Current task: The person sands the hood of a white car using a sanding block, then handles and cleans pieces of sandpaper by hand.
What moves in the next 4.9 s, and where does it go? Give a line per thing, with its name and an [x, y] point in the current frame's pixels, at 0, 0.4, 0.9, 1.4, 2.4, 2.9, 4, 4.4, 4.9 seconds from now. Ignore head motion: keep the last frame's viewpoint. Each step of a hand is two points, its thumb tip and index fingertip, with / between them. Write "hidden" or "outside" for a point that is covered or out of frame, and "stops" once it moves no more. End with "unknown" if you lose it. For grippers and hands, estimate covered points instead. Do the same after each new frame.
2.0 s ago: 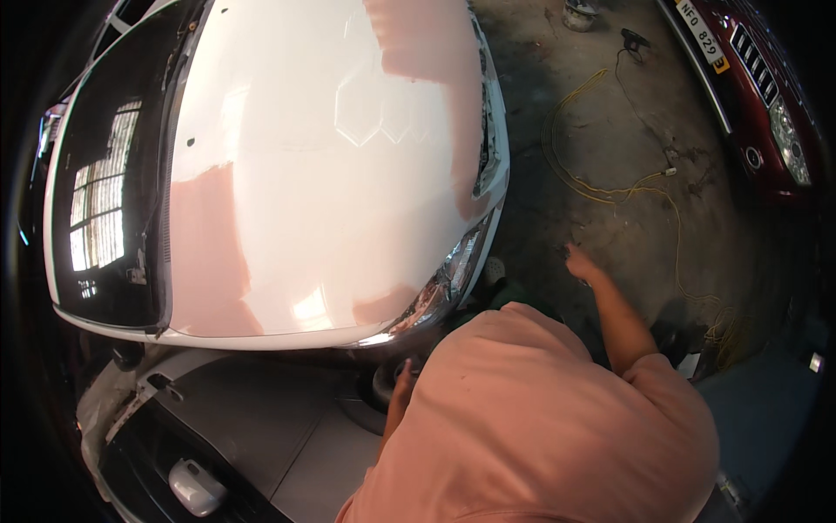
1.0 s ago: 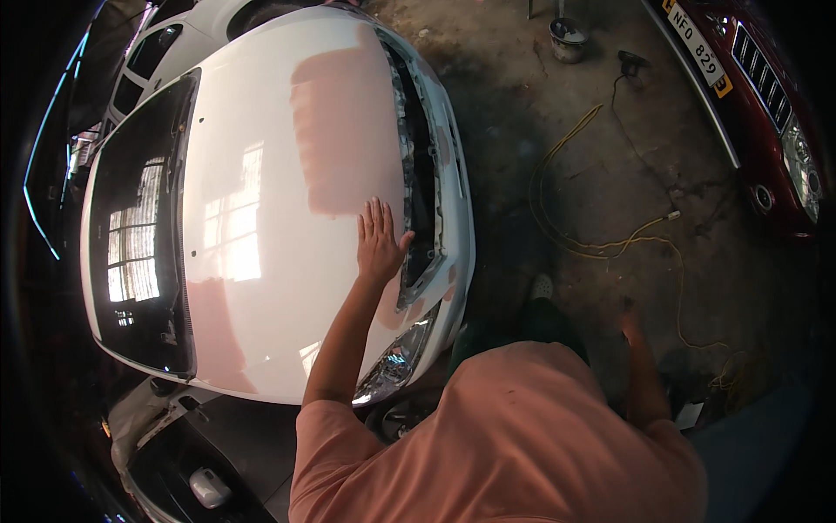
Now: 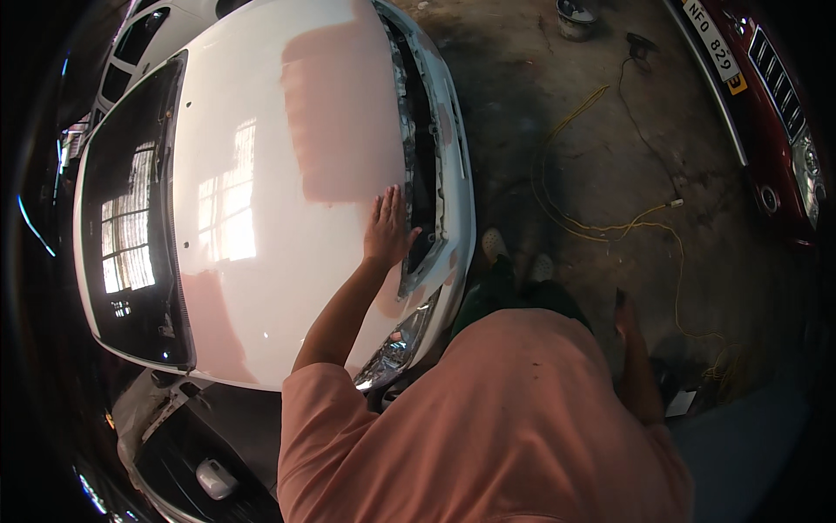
dark gray rectangular sheet: [620, 301] [624, 283] [622, 255] [618, 217] outside outside outside outside outside
left hand: [419, 227]/[401, 193] [417, 279]/[402, 247] [465, 299]/[448, 283] [561, 195]/[552, 186] outside outside outside outside outside
right hand: [614, 296]/[615, 287] [621, 286]/[623, 278] [592, 291]/[590, 277] [610, 213]/[603, 201] outside outside outside outside outside

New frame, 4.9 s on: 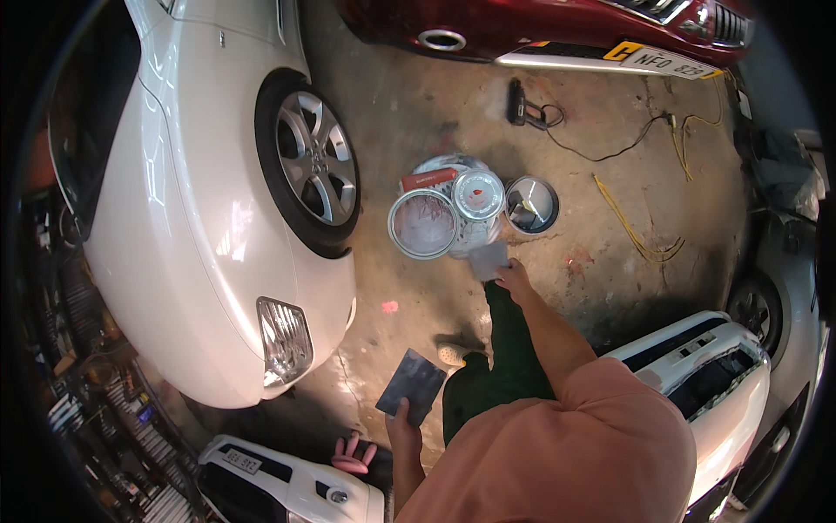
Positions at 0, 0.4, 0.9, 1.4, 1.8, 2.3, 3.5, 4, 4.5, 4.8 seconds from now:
dark gray rectangular sheet: [411, 386] [405, 365] [473, 429] [512, 491] [473, 518] outside outside outside [454, 521] outside
light pinkish-gray rectangular sheet: [490, 260] [548, 325] [425, 504] outside outside outside outside outside outside outside
left hand: [407, 400]/[403, 388] [404, 386]/[403, 358] [458, 448]/[474, 427] [486, 496]/[517, 489] [463, 521]/[487, 515] outside outside outside outside/[461, 516] outside
right hand: [497, 267]/[497, 263] [551, 325]/[550, 302] [445, 495]/[433, 499] outside outside outside outside outside outside outside

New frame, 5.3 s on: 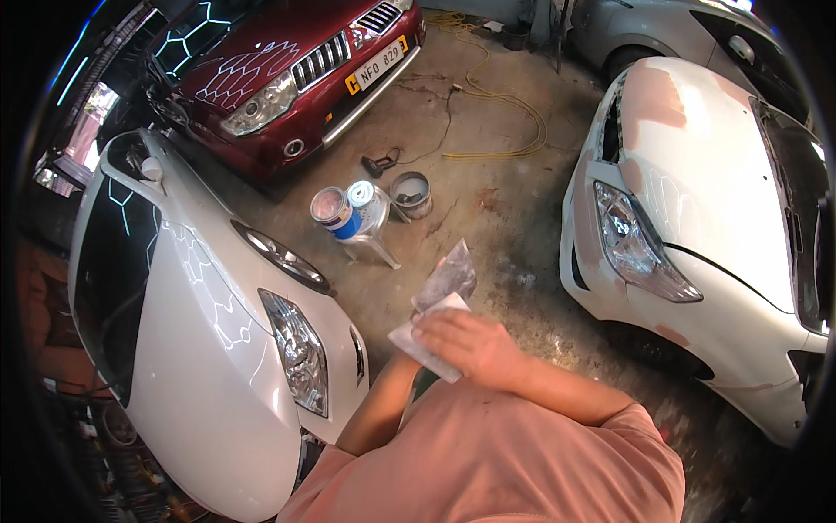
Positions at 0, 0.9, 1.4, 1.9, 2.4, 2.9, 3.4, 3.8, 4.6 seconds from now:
dark gray rectangular sheet: [447, 278] [451, 296] [448, 303] [442, 302] [450, 292] [447, 279] [436, 308] [432, 303] [478, 256]
light pinkish-gray rectangular sheet: [428, 337] [474, 274] [504, 261] [506, 273] [448, 353] [437, 332] [508, 312] [513, 263] [499, 294]
left hand: [464, 320]/[447, 269] [462, 312]/[449, 272] [421, 307]/[439, 293] [421, 301]/[424, 283] [462, 317]/[453, 276] [448, 317]/[444, 272] [405, 302]/[425, 294] [424, 315]/[431, 303] [465, 302]/[471, 287]
right hand: [458, 335]/[436, 311] [459, 304]/[449, 278] [499, 277]/[496, 248] [506, 289]/[495, 262] [465, 343]/[440, 325] [452, 329]/[434, 309] [498, 320]/[492, 291] [518, 248]/[526, 224] [519, 266]/[506, 261]

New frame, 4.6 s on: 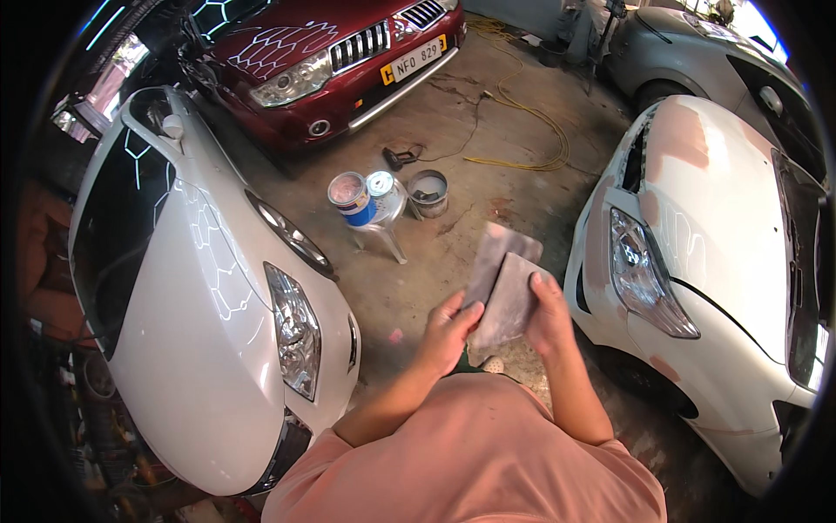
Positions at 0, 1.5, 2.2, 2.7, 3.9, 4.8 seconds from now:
dark gray rectangular sheet: [496, 261] [499, 258] [419, 161] [346, 192] [338, 174] [320, 180]
light pinkish-gray rectangular sheet: [511, 302] [520, 286] [418, 187] [377, 175] [350, 166] [344, 168]
left hand: [478, 305]/[485, 291] [471, 251]/[476, 246] [415, 221]/[421, 207] [383, 197]/[387, 189] [364, 191]/[350, 162] [344, 199]/[348, 177]
right hand: [534, 276]/[522, 271] [536, 265]/[531, 268] [440, 167]/[436, 166] [370, 178]/[348, 165] [348, 163]/[333, 148] [343, 187]/[322, 163]

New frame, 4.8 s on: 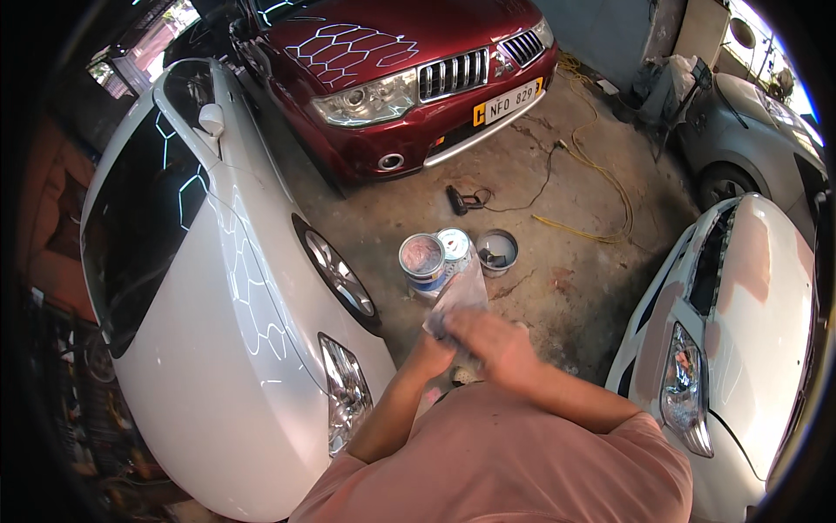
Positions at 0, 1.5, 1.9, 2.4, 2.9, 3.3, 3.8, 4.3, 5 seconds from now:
dark gray rectangular sheet: [447, 329] [462, 335] [467, 312] [464, 309] [521, 273] [482, 300] [481, 290] [485, 298] [552, 287]
light pinkish-gray rectangular sheet: [461, 290] [456, 290] [457, 288] [454, 306] [472, 313] [462, 305] [462, 312] [468, 327] [458, 319]
left hand: [458, 334]/[466, 305] [467, 339]/[471, 318] [468, 336]/[466, 300] [475, 331]/[473, 293] [463, 324]/[454, 301] [489, 334]/[488, 303] [474, 335]/[473, 307] [475, 347]/[478, 323] [438, 317]/[448, 308]
right hand: [473, 341]/[456, 313] [462, 380]/[443, 348] [477, 325]/[464, 293] [473, 314]/[467, 290] [517, 280]/[507, 270] [486, 325]/[477, 298] [478, 332]/[466, 301] [485, 301]/[484, 276] [562, 278]/[562, 265]

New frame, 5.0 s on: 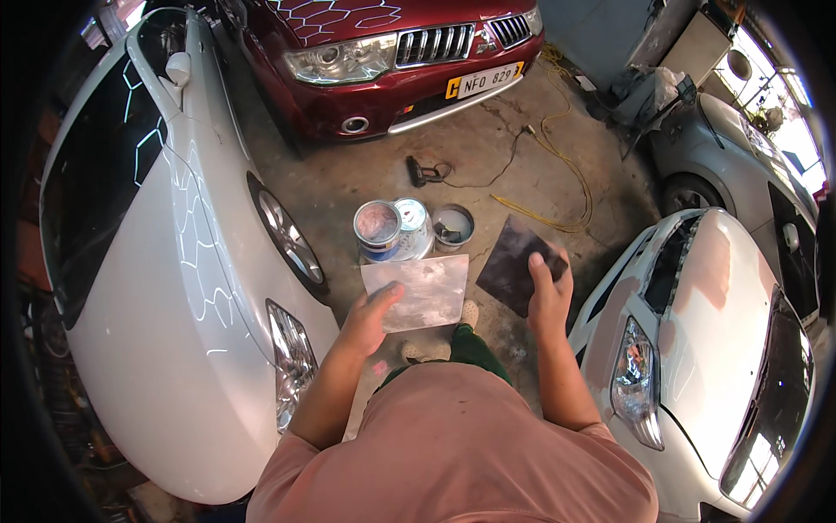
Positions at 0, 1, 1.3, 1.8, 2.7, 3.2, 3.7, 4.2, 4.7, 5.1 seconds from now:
dark gray rectangular sheet: [520, 265] [501, 311] [529, 332] [587, 362] [550, 390] [531, 414] [561, 382] [526, 362] [541, 367] [521, 378]
light pinkish-gray rectangular sheet: [417, 292] [483, 278] [497, 322] [571, 336] [543, 368] [512, 402] [550, 371] [589, 329] [542, 432] [559, 390]
left hand: [396, 288]/[407, 279] [460, 309]/[469, 306] [485, 349]/[459, 349] [519, 325]/[517, 325] [544, 329]/[518, 289] [557, 396]/[560, 355] [511, 343]/[505, 335] [520, 377]/[519, 360] [545, 394]/[533, 346] [525, 395]/[526, 355]
right hand: [531, 258]/[531, 245] [523, 281]/[505, 270] [534, 314]/[524, 311] [605, 340]/[588, 334] [570, 382]/[558, 365] [547, 397]/[527, 383] [581, 372]/[566, 358] [601, 337]/[592, 320] [550, 430]/[548, 434] [549, 407]/[552, 399]

